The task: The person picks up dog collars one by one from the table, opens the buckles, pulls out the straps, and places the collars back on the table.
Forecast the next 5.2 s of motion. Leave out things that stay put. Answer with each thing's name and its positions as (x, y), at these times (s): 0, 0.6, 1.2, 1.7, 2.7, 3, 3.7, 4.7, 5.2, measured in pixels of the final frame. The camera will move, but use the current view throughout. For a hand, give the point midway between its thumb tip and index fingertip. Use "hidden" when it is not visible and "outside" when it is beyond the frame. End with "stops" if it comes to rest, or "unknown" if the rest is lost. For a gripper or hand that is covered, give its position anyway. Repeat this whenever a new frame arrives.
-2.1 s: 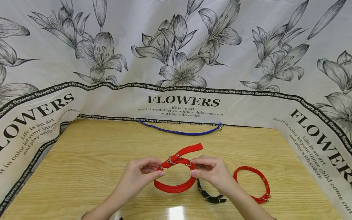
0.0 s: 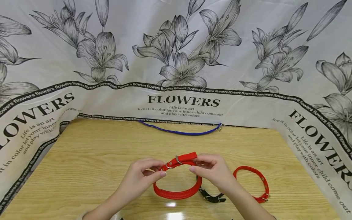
red dog collar: (178, 178) (181, 180) (180, 180) (182, 178) (180, 184) (183, 184) (187, 187) (188, 147) (186, 138)
left hand: (173, 170) (176, 173) (176, 173) (173, 172) (181, 175) (180, 178) (160, 160) (138, 137) (137, 134)
right hand: (195, 164) (195, 165) (196, 165) (202, 162) (193, 171) (196, 171) (220, 154) (247, 141) (246, 137)

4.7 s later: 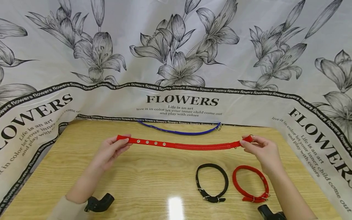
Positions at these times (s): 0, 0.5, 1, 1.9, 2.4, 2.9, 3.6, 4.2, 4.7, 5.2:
red dog collar: (186, 147) (184, 138) stops
left hand: (136, 137) (136, 134) (144, 133) (144, 132) (142, 131) (135, 129) (176, 157) (210, 193) (209, 193) (206, 190)
right hand: (246, 140) (244, 137) (237, 137) (231, 134) (235, 135) (244, 134) (232, 150) (219, 188) (218, 200) (218, 197)

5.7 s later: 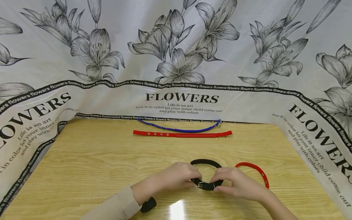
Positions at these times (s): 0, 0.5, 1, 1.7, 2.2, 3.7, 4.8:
black dog collar: (206, 175) (196, 174) (189, 176) (190, 178) (187, 185) (183, 181) (174, 175)
left hand: (203, 183) (193, 180) (190, 179) (191, 176) (188, 178) (183, 170) (183, 170)
right hand: (217, 188) (207, 180) (195, 178) (189, 177) (188, 179) (191, 174) (194, 165)

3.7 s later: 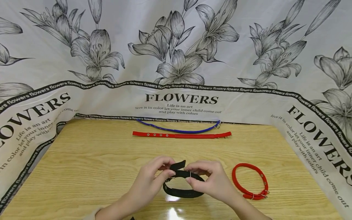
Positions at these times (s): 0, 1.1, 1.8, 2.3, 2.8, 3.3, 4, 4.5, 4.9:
black dog collar: (183, 182) (174, 176) (171, 173) (172, 175) (171, 178) (171, 177) (174, 179) (173, 175) (176, 175)
left hand: (183, 170) (183, 171) (180, 171) (180, 174) (180, 178) (176, 178) (181, 177) (179, 169) (182, 167)
right hand: (191, 175) (194, 165) (200, 165) (203, 166) (202, 170) (212, 166) (204, 167) (193, 170) (189, 168)

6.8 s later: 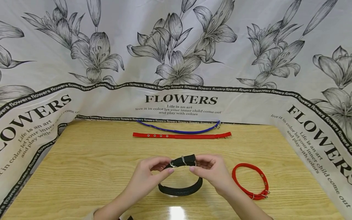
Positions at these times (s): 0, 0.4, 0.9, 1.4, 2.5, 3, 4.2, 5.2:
black dog collar: (180, 176) (181, 175) (182, 175) (180, 178) (179, 178) (179, 174) (186, 144) (184, 144)
left hand: (180, 166) (176, 166) (172, 167) (176, 168) (170, 165) (153, 150) (137, 138) (142, 137)
right hand: (194, 164) (198, 162) (201, 162) (194, 166) (200, 162) (215, 153) (242, 140) (231, 139)

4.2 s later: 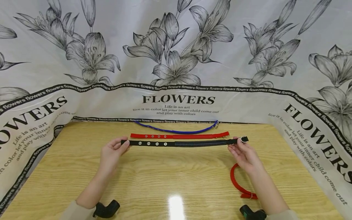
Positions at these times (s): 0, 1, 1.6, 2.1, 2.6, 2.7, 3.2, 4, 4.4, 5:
left hand: (135, 139) (140, 137) (139, 138) (139, 137) (140, 138) (140, 138) (135, 137) (156, 143) (176, 153) (203, 163)
right hand: (240, 139) (229, 139) (228, 136) (229, 135) (232, 136) (234, 135) (242, 129) (263, 146) (269, 160) (268, 168)

